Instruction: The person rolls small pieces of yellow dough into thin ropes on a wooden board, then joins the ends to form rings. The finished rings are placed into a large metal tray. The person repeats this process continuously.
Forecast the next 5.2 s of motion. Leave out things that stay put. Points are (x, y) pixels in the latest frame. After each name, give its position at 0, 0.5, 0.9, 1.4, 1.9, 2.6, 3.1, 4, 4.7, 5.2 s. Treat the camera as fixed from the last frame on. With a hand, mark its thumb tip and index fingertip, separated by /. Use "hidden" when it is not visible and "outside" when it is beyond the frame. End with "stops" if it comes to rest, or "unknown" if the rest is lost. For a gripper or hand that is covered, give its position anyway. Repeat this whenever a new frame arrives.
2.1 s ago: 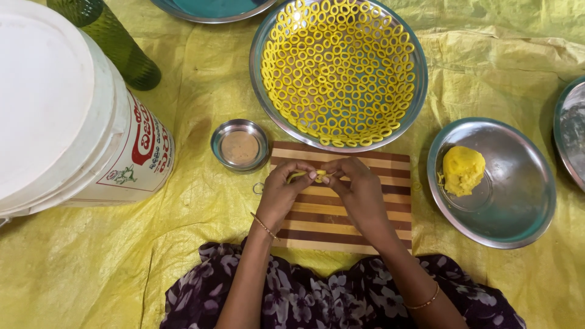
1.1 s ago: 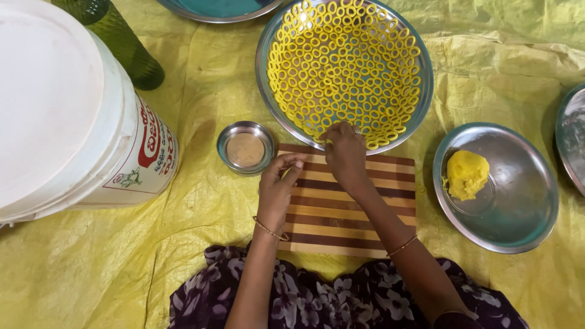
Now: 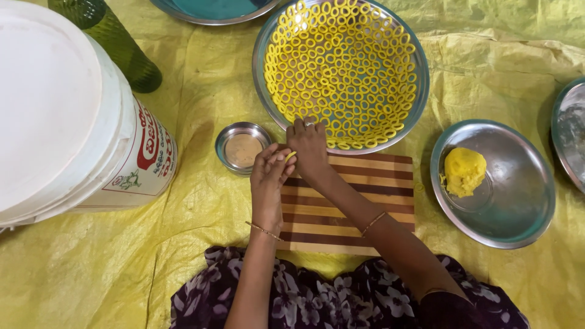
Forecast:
large steel tray of dough rings: (341, 70) (337, 68) (329, 83) stops
thin yellow dough rope: (290, 155) (291, 158) (334, 187) (346, 211) (354, 211) (354, 211) (354, 211) (354, 211) (347, 217) (368, 224)
left hand: (279, 156)/(279, 144) (282, 158)/(279, 147) (328, 192)/(328, 164) (346, 213)/(348, 193) (317, 188)/(321, 182) (317, 188)/(320, 181) (316, 187)/(319, 181) (314, 182)/(317, 177) (306, 173)/(309, 167) (308, 175)/(311, 169)
right hand: (298, 148)/(297, 136) (386, 148)/(377, 141) (375, 210)/(373, 194) (361, 213)/(359, 208) (476, 197)/(493, 197) (488, 194)/(486, 193) (482, 195)/(487, 190) (481, 195)/(489, 194) (348, 221)/(350, 204) (367, 219)/(373, 211)

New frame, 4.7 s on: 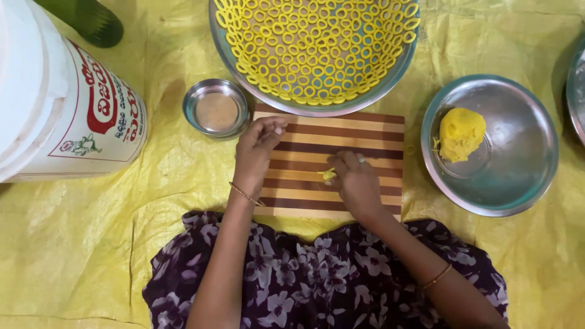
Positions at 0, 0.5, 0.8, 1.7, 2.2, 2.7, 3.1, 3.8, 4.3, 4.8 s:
thin yellow dough rope: (328, 176) (352, 183) (351, 182) hidden hidden (356, 150) (360, 152) (368, 155) (359, 156) hidden
left hand: (280, 130)/(283, 122) (282, 131)/(286, 125) (280, 131)/(285, 125) (267, 171)/(265, 169) (270, 174)/(267, 166) (276, 197)/(273, 184) (277, 193)/(271, 185) (278, 185)/(274, 183) (274, 188)/(273, 177) (276, 183)/(272, 172)
right hand: (328, 180)/(330, 163) (350, 178)/(357, 170) (355, 175)/(356, 172) (355, 135)/(380, 108) (348, 132)/(373, 104) (359, 129)/(383, 104) (347, 134)/(369, 108) (376, 117)/(401, 94) (364, 120)/(388, 100) (306, 161)/(326, 132)

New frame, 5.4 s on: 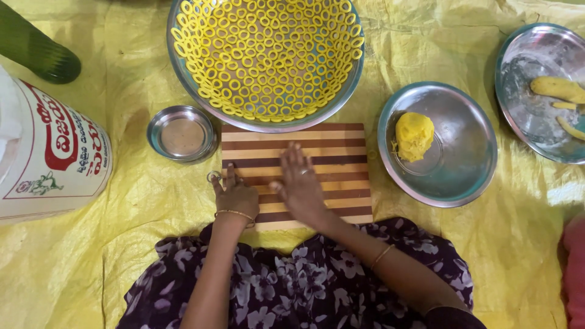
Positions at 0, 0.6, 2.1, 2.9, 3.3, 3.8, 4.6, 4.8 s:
thin yellow dough rope: hidden (303, 165) hidden hidden (316, 167) (295, 198) (298, 195) (304, 176)
left hand: (250, 202)/(249, 204) (251, 200)/(248, 203) (251, 201)/(249, 204) (251, 199)/(249, 201) (251, 197)/(247, 201) (257, 208)/(254, 190) (258, 199)/(248, 202) (248, 199)/(245, 201)
right hand: (275, 181)/(288, 151) (295, 156)/(312, 131) (273, 177)/(286, 146) (271, 181)/(283, 149) (322, 132)/(342, 112) (258, 199)/(262, 165) (260, 193)/(266, 162) (292, 155)/(305, 127)

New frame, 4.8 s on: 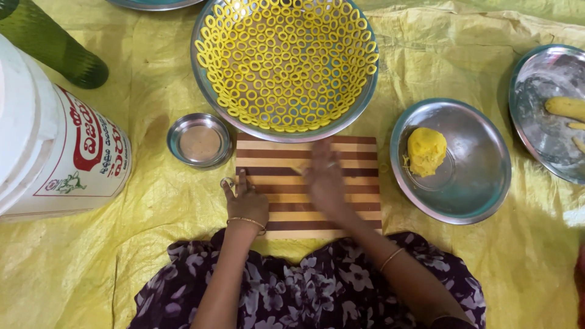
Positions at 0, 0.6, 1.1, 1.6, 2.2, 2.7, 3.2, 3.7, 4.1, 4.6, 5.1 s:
thin yellow dough rope: (315, 186) (308, 203) (326, 177) (316, 180) (308, 207) (329, 176) (304, 195) (307, 187) (307, 188) (291, 191) (302, 192)
left hand: (259, 207)/(256, 209) (266, 213)/(262, 212) (261, 206)/(257, 204) (258, 209)/(255, 211) (267, 212)/(256, 208) (258, 206)/(255, 208) (261, 204)/(273, 200) (257, 204)/(254, 206) (255, 205)/(254, 204) (257, 210)/(254, 206) (250, 203)/(248, 190)
right hand: (304, 166)/(317, 139) (270, 202)/(279, 169) (325, 151)/(342, 129) (310, 159)/(328, 135) (268, 205)/(277, 172) (331, 142)/(350, 122) (275, 196)/(284, 166) (294, 170)/(309, 144) (307, 163)/(324, 141) (282, 183)/(295, 154) (302, 174)/(312, 146)

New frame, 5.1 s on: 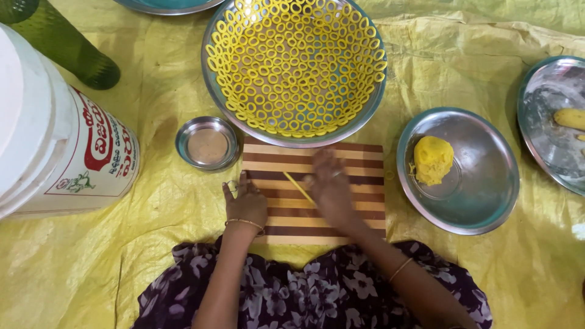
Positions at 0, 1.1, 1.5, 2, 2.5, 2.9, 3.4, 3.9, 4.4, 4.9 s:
thin yellow dough rope: (308, 196) (311, 189) (302, 196) (298, 196) (319, 190) (300, 193) (300, 175) (302, 179) (293, 171) (293, 171)
left hand: (257, 206)/(255, 193) (260, 205)/(258, 197) (257, 207)/(256, 197) (267, 207)/(257, 195) (257, 208)/(255, 195) (256, 212)/(254, 194) (260, 198)/(257, 191) (300, 193)/(303, 182) (291, 181)/(292, 176) (290, 175)/(290, 169)
right hand: (308, 179)/(319, 152) (308, 177)/(320, 149) (283, 204)/(290, 173) (277, 205)/(284, 174) (321, 166)/(335, 140) (285, 194)/(296, 162) (300, 174)/(305, 170) (315, 167)/(310, 147) (316, 164)/(316, 156) (305, 181)/(303, 171)

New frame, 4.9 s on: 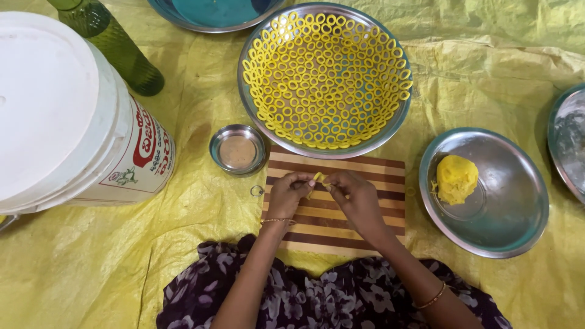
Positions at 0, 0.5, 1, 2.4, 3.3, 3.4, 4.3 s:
thin yellow dough rope: (318, 178) (320, 175) (325, 184) (295, 179) outside stops
short yellow dough piece: hidden hidden hidden (348, 207) outside outside hidden
left hand: (314, 182)/(314, 177) (313, 180)/(315, 179) (316, 188)/(315, 183) (303, 177)/(302, 167) outside outside outside
right hand: (330, 188)/(328, 179) (338, 181)/(336, 174) (330, 195)/(336, 181) (355, 214)/(360, 205) outside outside outside

